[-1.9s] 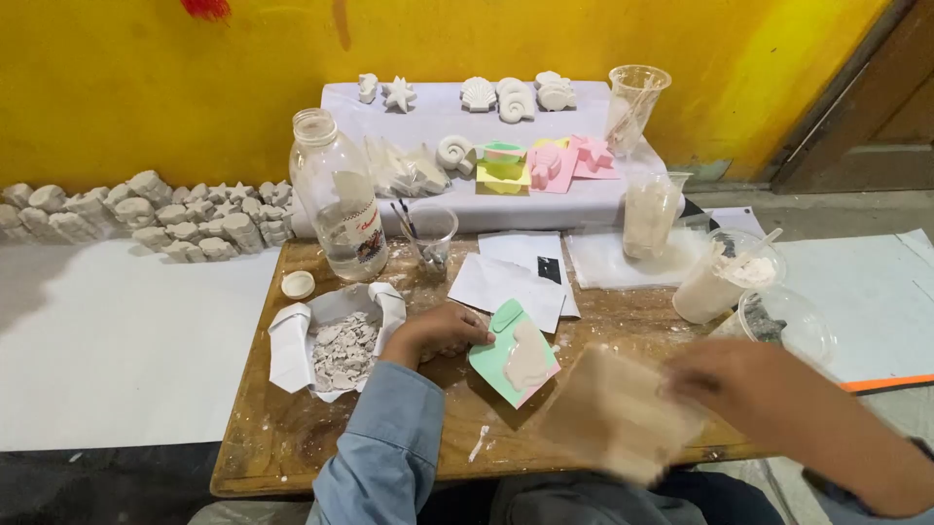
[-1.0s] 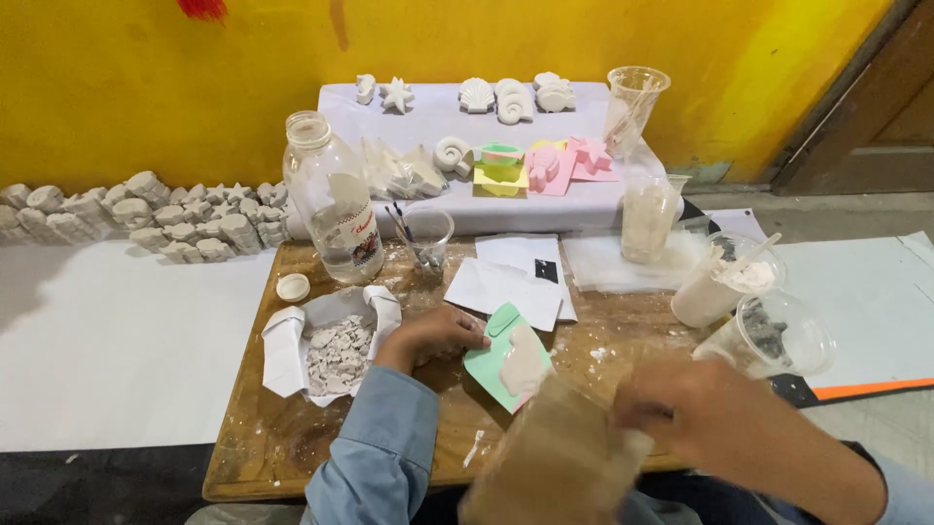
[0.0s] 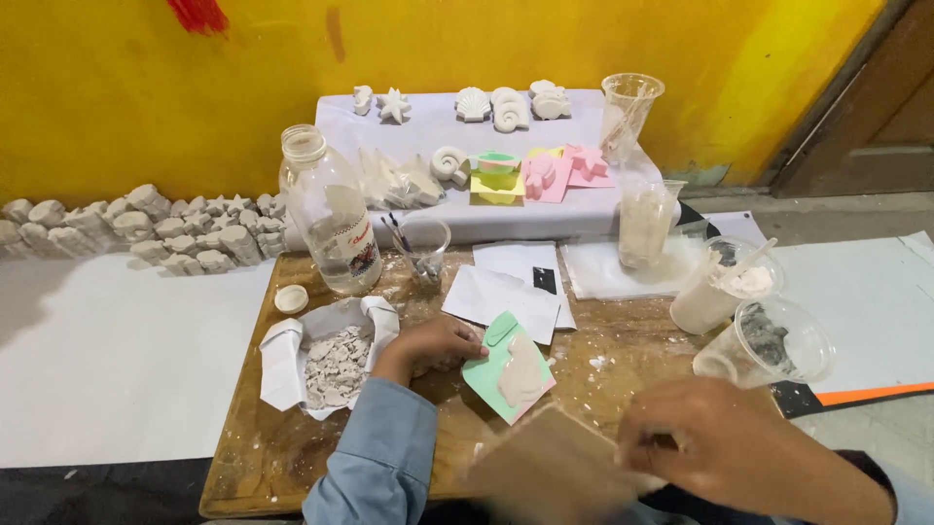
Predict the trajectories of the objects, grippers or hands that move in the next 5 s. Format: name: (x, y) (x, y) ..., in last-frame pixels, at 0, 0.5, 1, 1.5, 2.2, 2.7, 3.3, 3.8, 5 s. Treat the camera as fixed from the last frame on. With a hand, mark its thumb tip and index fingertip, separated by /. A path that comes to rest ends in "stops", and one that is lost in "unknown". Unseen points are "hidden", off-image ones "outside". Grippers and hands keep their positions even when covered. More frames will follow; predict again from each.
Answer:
square mat of wooden craft sticks: (552, 467) (566, 402) (579, 364) (567, 475) (587, 323) (576, 430) (585, 362) (574, 405) (571, 266)
right hand: (625, 464)/(631, 467) (638, 410)/(639, 408) (624, 427)/(633, 424) (615, 457)/(628, 458) (620, 366)/(634, 366) (617, 448)/(627, 445) (622, 410)/(627, 408) (615, 439)/(627, 440) (599, 297)/(600, 300)

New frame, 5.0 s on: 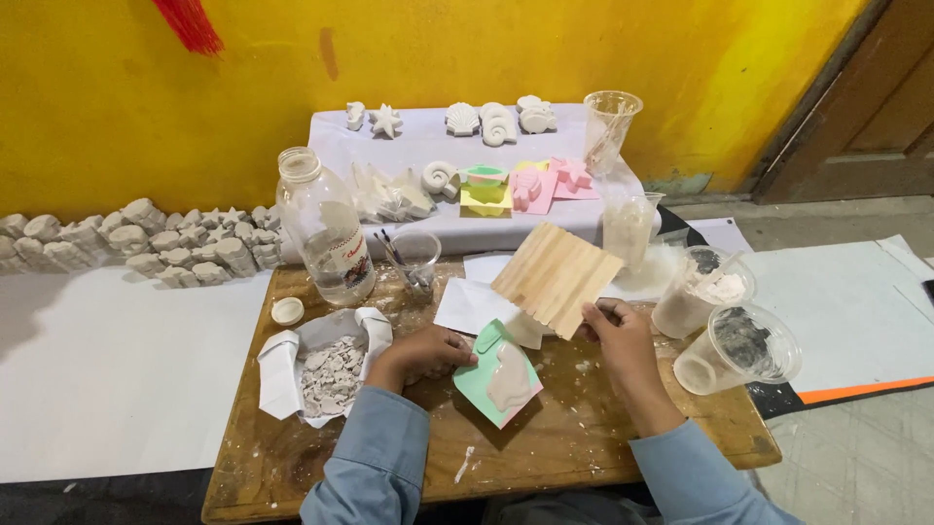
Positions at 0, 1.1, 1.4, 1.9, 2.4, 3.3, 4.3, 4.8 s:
square mat of wooden craft sticks: (556, 279) (531, 309) stops
clear plastic cup of wet plaster mix: (628, 233) (628, 233) (613, 209) (592, 239) (576, 247) (561, 244) (582, 234) (582, 234)
plaster-coated plastic spoon: hidden hidden hidden hidden hidden (582, 223) (604, 220) (617, 219)
left hand: (470, 361)/(466, 365) (472, 366)/(466, 369) (475, 366)/(469, 369) (474, 362)/(467, 368) (472, 364)/(467, 370) (474, 354)/(463, 369) (564, 239)/(553, 234) (556, 232)/(548, 229)
right hand: (584, 308)/(585, 311) (588, 171)/(599, 161) (613, 180)/(614, 183) (628, 175)/(628, 180) (613, 202)/(613, 205) (599, 225)/(591, 217) (610, 220)/(614, 234) (660, 214)/(658, 213)

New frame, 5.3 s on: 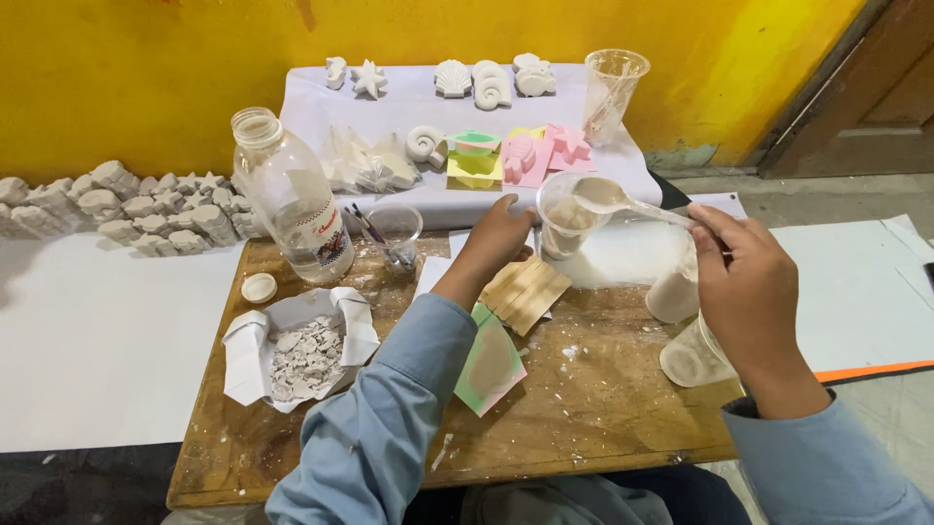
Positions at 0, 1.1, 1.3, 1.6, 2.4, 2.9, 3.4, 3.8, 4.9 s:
plaster-coated plastic spoon: (635, 206) (538, 371) (538, 335) (528, 336) (529, 367) (525, 379) (525, 384) (544, 339) (532, 317)
left hand: (533, 211)/(517, 199) (461, 334)/(459, 334) stops
right hand: (696, 233)/(693, 211) (588, 407)/(574, 400) (589, 381)/(582, 353) (577, 372)/(567, 347) (588, 397)/(574, 373) (582, 417)/(569, 392) (578, 408)/(563, 402) (595, 376)/(580, 360) (577, 355)/(574, 330)

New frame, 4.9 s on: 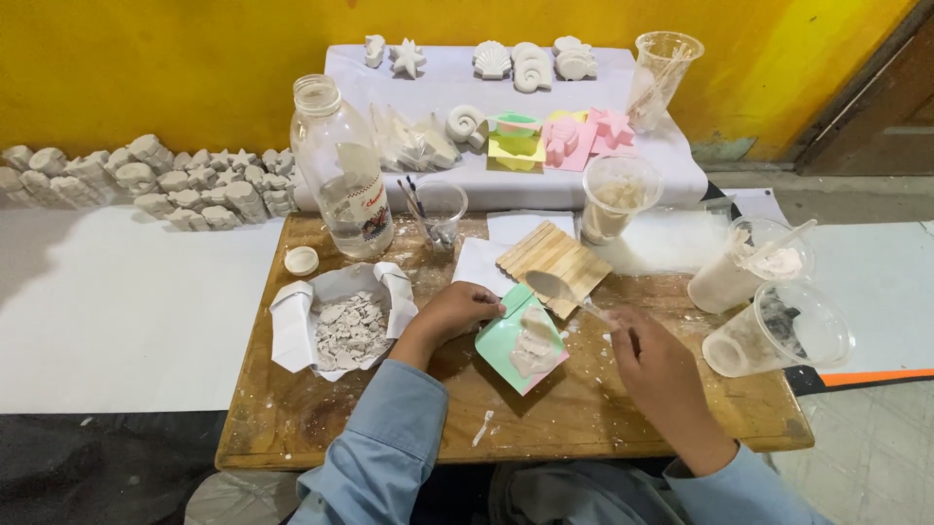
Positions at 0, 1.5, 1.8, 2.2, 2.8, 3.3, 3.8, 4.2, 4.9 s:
plaster-coated plastic spoon: (572, 298) (568, 336) (570, 364) (573, 362) (560, 378) (576, 329) (657, 178) (651, 186) (567, 369)
right hand: (618, 335)/(614, 312) (625, 374)/(615, 351) (624, 416)/(617, 383) (624, 416)/(622, 388) (602, 421)/(598, 404) (623, 364)/(600, 362) (683, 231)/(684, 212) (684, 242)/(684, 217) (620, 406)/(609, 382)

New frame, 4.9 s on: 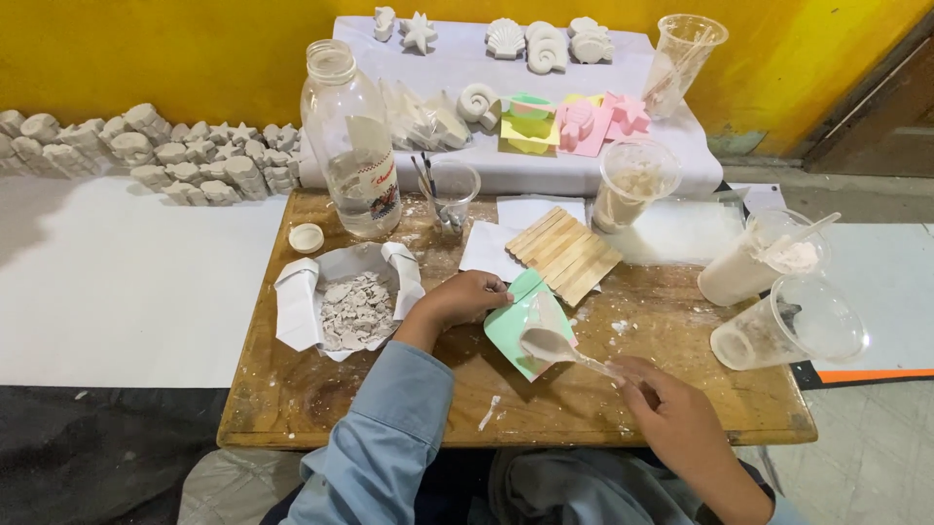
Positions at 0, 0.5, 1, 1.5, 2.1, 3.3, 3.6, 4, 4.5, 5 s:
plaster-coated plastic spoon: (574, 356) (585, 328) (590, 317) (584, 325) (582, 299) (595, 304) (596, 307) (586, 368) (570, 339) (594, 331)
right hand: (627, 393)/(615, 370) (633, 369)/(629, 342) (634, 350)/(627, 332) (634, 351)/(625, 334) (625, 316)/(620, 305) (635, 330)/(629, 318) (634, 333)/(629, 321) (639, 395)/(623, 387) (616, 362)/(600, 351) (642, 363)/(631, 343)

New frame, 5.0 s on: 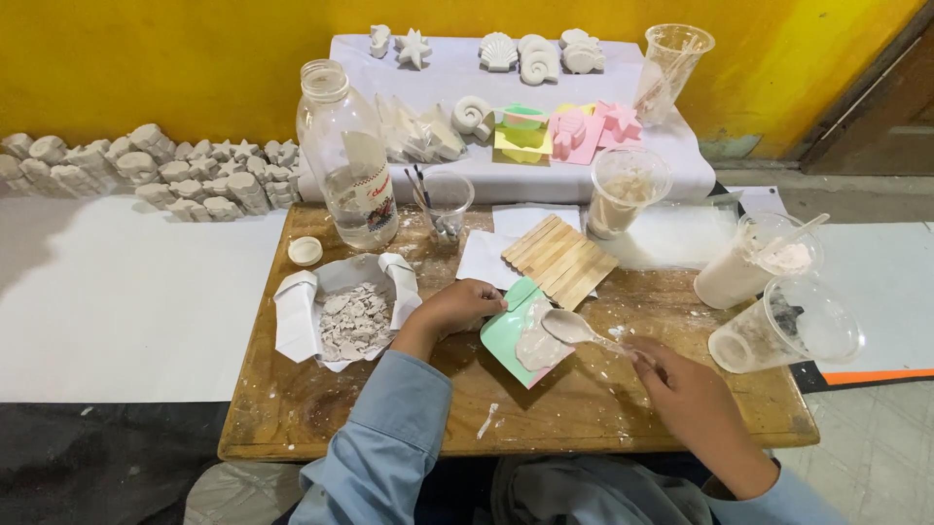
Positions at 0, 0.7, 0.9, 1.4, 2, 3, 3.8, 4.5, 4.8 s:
square mat of wooden craft sticks: (559, 262) (559, 262) (559, 262) (559, 262) (559, 259) (677, 230) (541, 487) (557, 380) (559, 221)
green mold filled with plaster: (527, 335) (526, 336) (526, 336) (526, 334) (526, 334) (522, 330) (519, 327) (505, 313) (519, 327)
plaster-coated plastic spoon: (591, 337) (595, 314) (581, 319) (675, 174) hidden hidden hidden hidden hidden
right hand: (639, 368)/(628, 348) (641, 341)/(632, 327) (622, 341)/(615, 332) (719, 205)/(720, 191) (565, 306)/(559, 271) (716, 274)/(732, 280) (613, 497)/(623, 494) (654, 374)/(655, 360) (584, 247)/(599, 232)

